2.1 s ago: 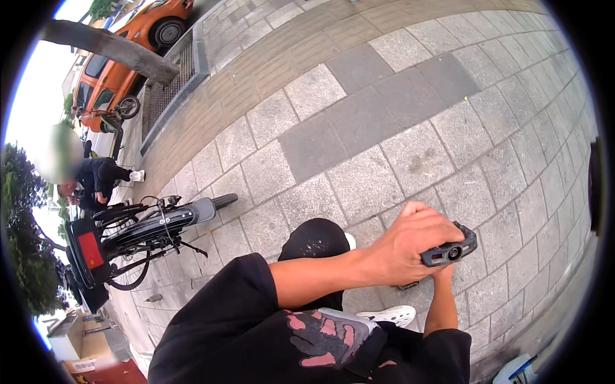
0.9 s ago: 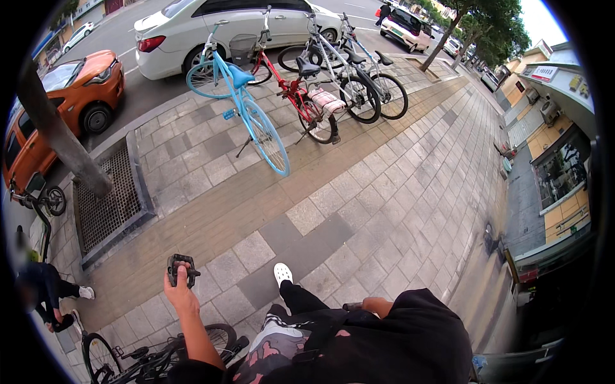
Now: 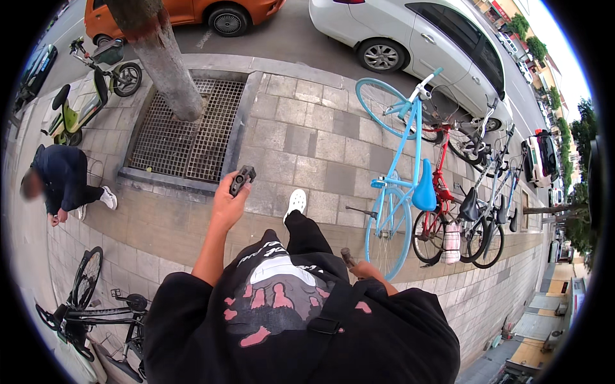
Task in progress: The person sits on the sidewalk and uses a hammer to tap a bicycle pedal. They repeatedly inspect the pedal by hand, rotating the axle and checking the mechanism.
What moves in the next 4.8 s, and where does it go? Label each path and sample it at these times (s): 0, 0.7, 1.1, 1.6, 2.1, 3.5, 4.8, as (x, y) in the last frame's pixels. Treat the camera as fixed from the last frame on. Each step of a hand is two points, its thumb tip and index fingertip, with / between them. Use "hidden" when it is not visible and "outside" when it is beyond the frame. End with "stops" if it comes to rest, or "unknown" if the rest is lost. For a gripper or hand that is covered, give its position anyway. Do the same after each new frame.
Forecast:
black bicycle pedal: (242, 180) (251, 59) (264, 27) (263, 42) (264, 56) (269, 56) (270, 57)
hammer with wooden handle: (352, 264) (337, 68) (324, 25) (297, 31) (287, 53) (275, 43) (273, 41)
left hand: (247, 185)/(242, 175) (255, 57)/(250, 58) (267, 26)/(265, 28) (266, 42)/(262, 45) (266, 56)/(263, 58) (271, 57)/(267, 57) (272, 57)/(268, 57)
right hand: (350, 268)/(356, 271) (335, 73)/(343, 79) (319, 29)/(324, 32) (293, 34)/(296, 35) (283, 54)/(285, 56) (273, 45)/(275, 46) (271, 43)/(275, 45)

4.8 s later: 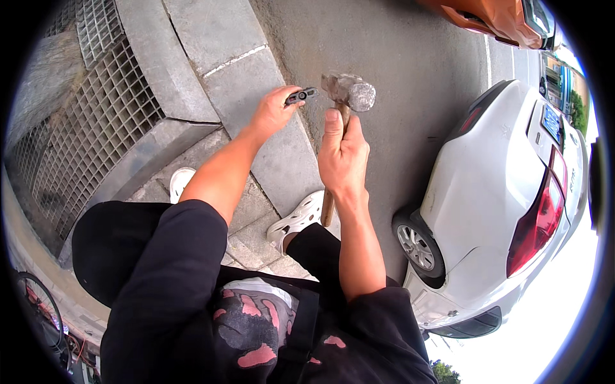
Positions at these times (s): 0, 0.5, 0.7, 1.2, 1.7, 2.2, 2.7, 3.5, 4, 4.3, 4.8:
black bicycle pedal: (301, 95) (302, 95) (303, 99) (299, 93) (315, 48) outside (446, 5) (441, 3) (426, 51) (418, 80) (400, 71)
hammer with wooden handle: (340, 132) (352, 132) (332, 142) (330, 150) (271, 170) stops
left hand: (303, 103)/(300, 89) (303, 103)/(300, 88) (306, 105)/(304, 90) (302, 98)/(298, 87) (313, 41)/(307, 47) outside outside outside (451, 97)/(475, 44) (442, 123)/(482, 87) (405, 102)/(435, 63)
right hand: (331, 115)/(334, 125) (335, 109)/(340, 121) (324, 109)/(331, 124) (319, 119)/(319, 137) (327, 103)/(321, 105) (396, 40)/(383, 35) (461, 68)/(431, 63) (458, 66)/(422, 62) (419, 56)/(388, 63) (401, 56)/(380, 80) (384, 75)/(367, 59)

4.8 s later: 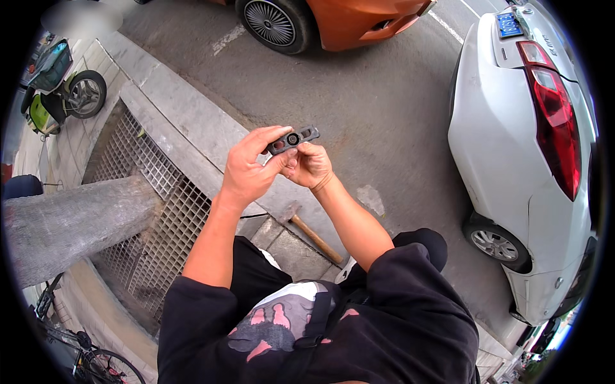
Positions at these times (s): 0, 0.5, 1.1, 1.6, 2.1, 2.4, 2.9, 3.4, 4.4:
black bicycle pedal: (293, 140) (270, 156) (257, 160) (256, 162) (264, 169) (265, 170) (264, 170) (257, 165) (259, 166)
left hand: (290, 154)/(287, 130) (272, 165)/(270, 147) (261, 170)/(260, 151) (259, 171)/(258, 153) (263, 178)/(266, 159) (265, 179)/(269, 160) (262, 178)/(266, 159) (261, 173)/(259, 155) (262, 175)/(261, 156)
right hand: (301, 143)/(287, 143) (271, 163)/(269, 163) (263, 164)/(257, 165) (265, 164)/(256, 162) (267, 160)/(256, 173) (263, 160)/(264, 180) (267, 161)/(254, 170) (259, 165)/(254, 170) (259, 162)/(258, 176)

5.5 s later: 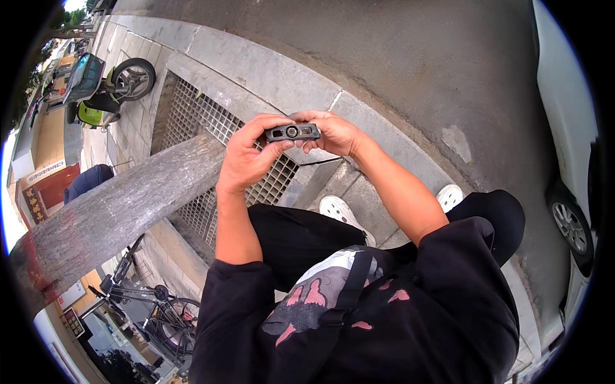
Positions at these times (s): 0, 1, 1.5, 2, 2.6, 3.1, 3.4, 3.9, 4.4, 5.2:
black bicycle pedal: (292, 132) (266, 102) (263, 114) (260, 121) (262, 114) (265, 107) (278, 92) (293, 84) (293, 87) (295, 81)
left hand: (290, 146)/(288, 123) (249, 112)/(263, 108) (258, 112)/(266, 123) (250, 109)/(257, 125) (250, 116)/(259, 122) (251, 118)/(262, 114) (252, 113)/(253, 103) (265, 102)/(262, 93) (270, 105)/(263, 91) (271, 100)/(266, 84)
right hand: (304, 126)/(288, 122) (272, 122)/(275, 116) (270, 133)/(275, 120) (268, 140)/(272, 123) (268, 136)/(268, 124) (269, 127)/(275, 119) (290, 98)/(282, 104) (313, 89)/(294, 95) stops

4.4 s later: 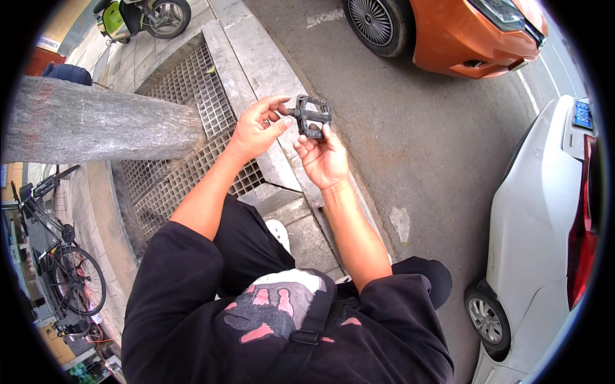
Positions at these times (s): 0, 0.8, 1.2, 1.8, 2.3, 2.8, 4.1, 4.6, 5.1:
black bicycle pedal: (313, 116) (318, 113) (324, 150) (319, 169) (321, 170) (325, 171) (374, 163) (393, 152) (392, 160)
hammer with wooden handle: hidden hidden (332, 224) (338, 215) (337, 175) (339, 185) (330, 221) stops
left hand: (289, 119)/(290, 105) (294, 116)/(294, 101) (315, 152)/(316, 139) (317, 176)/(308, 174) (315, 179)/(309, 176) (318, 181)/(313, 176) (384, 132)/(380, 157) (393, 118)/(400, 134) (392, 120)/(398, 138)
right hand: (329, 126)/(314, 124) (329, 126)/(315, 122) (347, 146)/(325, 157) (331, 219)/(343, 218) (322, 178)/(327, 183) (318, 182)/(327, 187) (398, 130)/(397, 154) (423, 150)/(406, 142) (413, 158)/(404, 147)

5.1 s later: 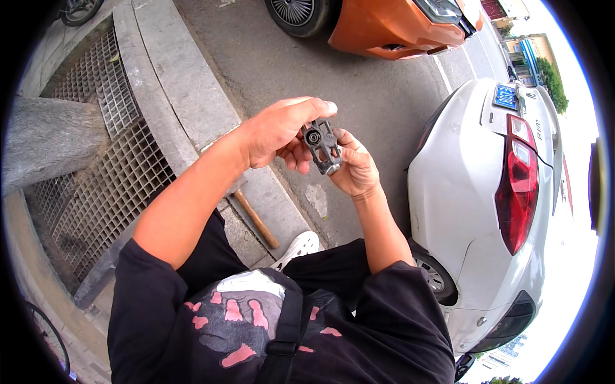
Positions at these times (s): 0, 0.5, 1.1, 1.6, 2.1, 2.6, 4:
black bicycle pedal: (322, 145) (319, 112) (318, 109) (321, 109) (317, 104) (318, 108) (335, 119)
left hand: (327, 106)/(329, 122) (317, 109)/(317, 107) (321, 103)/(320, 102) (326, 107)/(322, 102) (324, 102)/(319, 95) (332, 112)/(324, 103) (342, 138)/(342, 114)
right hand: (342, 141)/(331, 130) (363, 119)/(347, 148) (349, 127)/(341, 136) (363, 121)/(349, 152) (364, 116)/(348, 124) (350, 122)/(342, 142) (358, 123)/(330, 129)

